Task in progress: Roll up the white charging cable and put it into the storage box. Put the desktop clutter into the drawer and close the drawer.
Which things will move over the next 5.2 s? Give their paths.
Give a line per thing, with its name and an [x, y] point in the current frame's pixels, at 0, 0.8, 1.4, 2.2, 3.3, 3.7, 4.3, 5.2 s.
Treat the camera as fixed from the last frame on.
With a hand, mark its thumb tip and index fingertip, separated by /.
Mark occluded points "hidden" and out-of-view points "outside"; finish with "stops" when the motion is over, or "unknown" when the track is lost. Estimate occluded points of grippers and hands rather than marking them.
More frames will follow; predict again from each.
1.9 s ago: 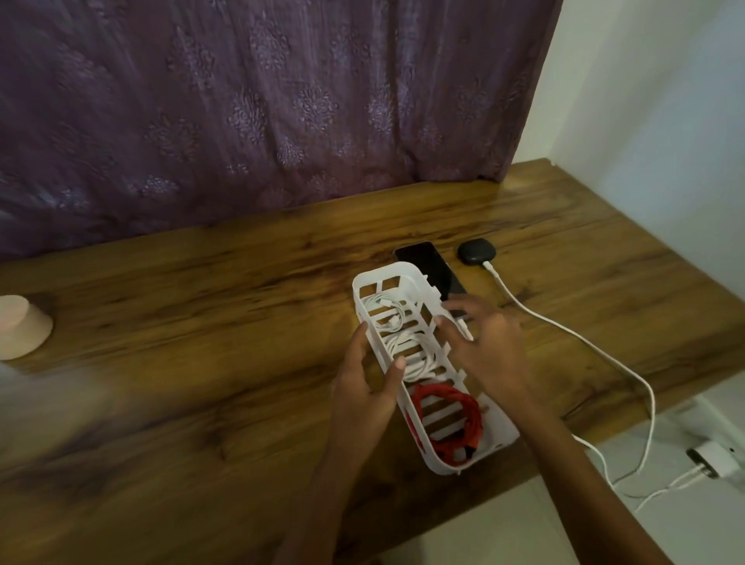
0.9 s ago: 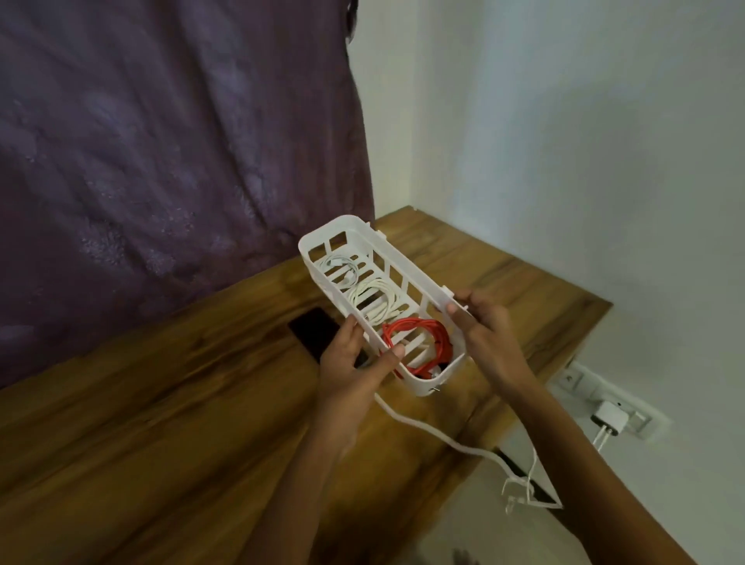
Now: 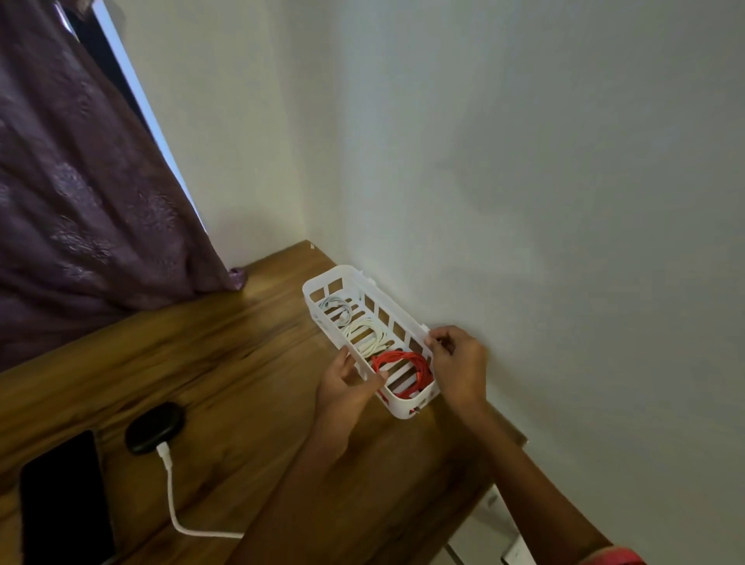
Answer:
white plastic basket with coiled cables: [372, 338] [386, 318] outside stops
left hand: [386, 373]/[357, 341] [366, 330]/[335, 301] [295, 409]/[255, 369] unknown
right hand: [428, 335]/[426, 332] [401, 402]/[380, 362] [322, 462]/[314, 423] unknown

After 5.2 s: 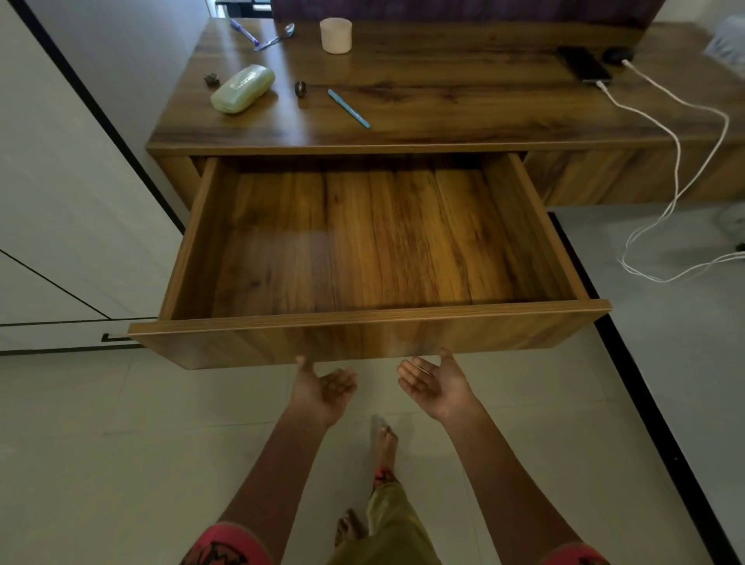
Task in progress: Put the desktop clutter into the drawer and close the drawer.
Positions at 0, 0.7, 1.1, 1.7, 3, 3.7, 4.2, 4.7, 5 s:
pale green case: [242, 89] [242, 89] [242, 89] [242, 86] [441, 232] [453, 259] [461, 257] stops
light blue pen: [348, 108] [348, 108] [348, 108] [341, 103] [501, 235] [492, 257] [502, 260] [511, 263] [511, 263]
left hand: [312, 347]/[346, 369] [318, 136]/[317, 146] [284, 109]/[248, 96] [242, 103]/[207, 87] [466, 238]/[425, 240] [484, 268]/[438, 261] [442, 230]/[399, 220] [265, 105]/[240, 91] [218, 92]/[210, 63]
right hand: [438, 343]/[404, 359] [399, 110]/[388, 130] [351, 83]/[357, 94] [345, 108]/[351, 116] [497, 240]/[500, 245] [496, 262]/[500, 268] [481, 210]/[480, 210] [324, 89]/[330, 87] [286, 89]/[293, 65]

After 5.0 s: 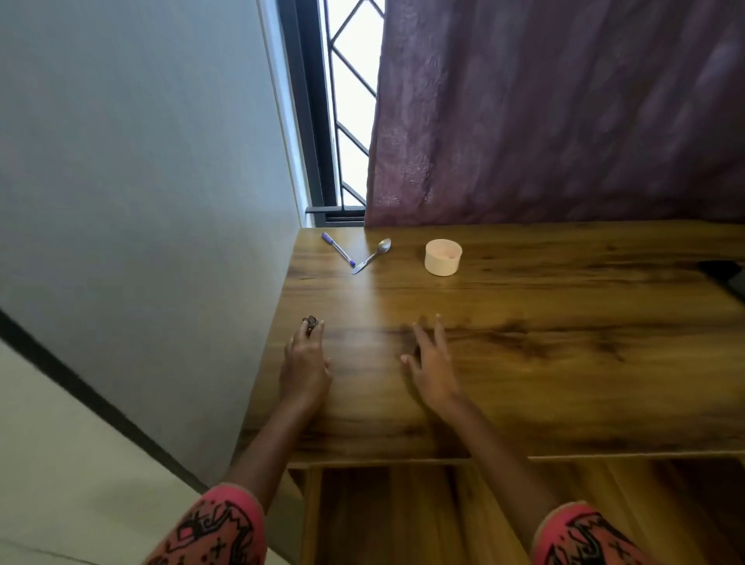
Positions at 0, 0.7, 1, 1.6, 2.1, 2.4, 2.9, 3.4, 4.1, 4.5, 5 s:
small dark metal clip: [310, 324] [319, 357] [393, 457] outside outside hidden hidden hidden hidden hidden outside
small round metal piece: [417, 351] [452, 405] [474, 439] outside outside hidden hidden hidden hidden hidden outside
steel spoon: [372, 256] [372, 256] [372, 256] [372, 256] [372, 256] [372, 256] [372, 256] [372, 256] [370, 270] [379, 358] outside
small pink cup: [442, 257] [442, 257] [442, 257] [442, 257] [442, 257] [442, 257] [442, 257] [442, 257] [445, 270] [469, 353] outside
left hand: [322, 355]/[315, 320] [322, 364]/[321, 348] [403, 463]/[394, 439] outside outside outside [418, 360]/[413, 353] [357, 274]/[343, 274] [357, 284]/[356, 288] [370, 415]/[365, 415] outside
right hand: [405, 353]/[412, 319] [422, 374]/[415, 344] [459, 438]/[466, 416] outside outside outside [477, 351]/[488, 323] [416, 277]/[467, 249] [426, 278]/[462, 261] [446, 380]/[484, 347] outside

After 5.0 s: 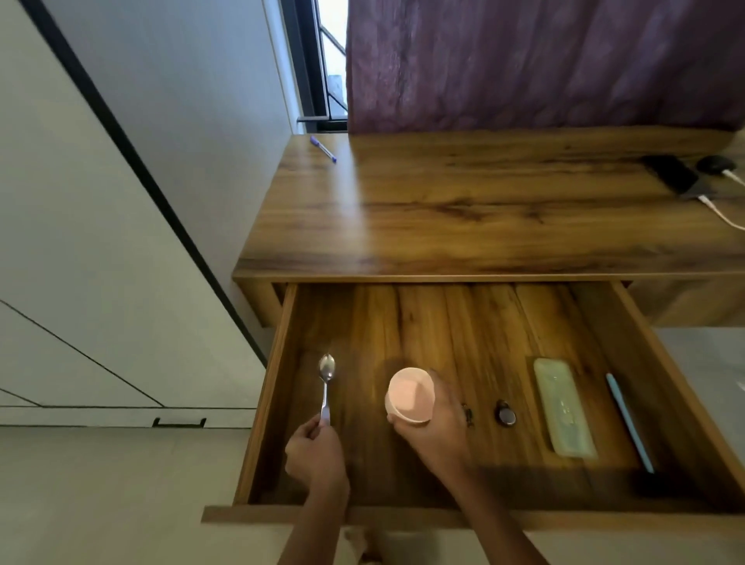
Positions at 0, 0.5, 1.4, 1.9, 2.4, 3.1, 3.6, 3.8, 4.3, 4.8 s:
steel spoon: [326, 390] [333, 406] hidden hidden hidden hidden [332, 395] stops
small pink cup: [410, 395] [399, 412] [406, 410] stops
ballpoint pen with dark blue cap: [324, 149] [324, 149] [324, 149] [324, 149] [324, 149] [333, 161] [389, 208] [411, 286] [446, 344] [455, 347]
left hand: [324, 424]/[320, 421] [336, 437]/[330, 444] [337, 358]/[330, 348] [316, 207]/[303, 191] [325, 192]/[304, 177] [325, 194]/[305, 180] [354, 242]/[329, 223] [398, 317]/[375, 291] [415, 392]/[388, 359] [428, 419]/[407, 386]
right hand: [386, 418]/[424, 369] [383, 436]/[413, 379] [364, 354]/[402, 307] [345, 203]/[361, 182] [320, 172]/[330, 145] [344, 169]/[340, 168] [395, 232]/[394, 223] [446, 302]/[436, 291] [481, 351]/[470, 336] [487, 360]/[484, 352]

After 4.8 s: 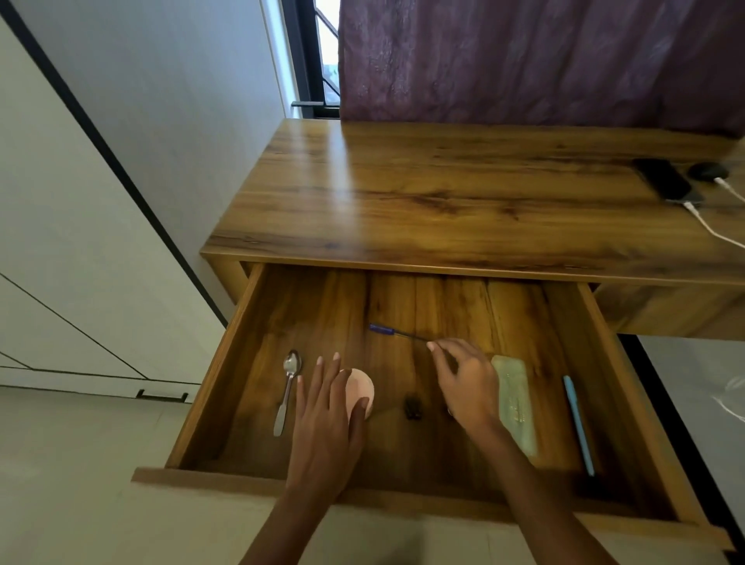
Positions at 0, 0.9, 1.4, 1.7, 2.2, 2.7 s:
wooden drawer: [425, 390] [406, 409] [411, 381] [413, 351] [414, 314] [413, 301]
left hand: [364, 400]/[350, 367] outside/[348, 487] [391, 504]/[356, 428] [397, 429]/[363, 363] [402, 347]/[372, 292] [410, 298]/[373, 264]
right hand: [434, 348]/[434, 341] outside/[474, 491] [411, 504]/[467, 434] [411, 429]/[461, 375] [416, 335]/[456, 297] [409, 302]/[456, 262]

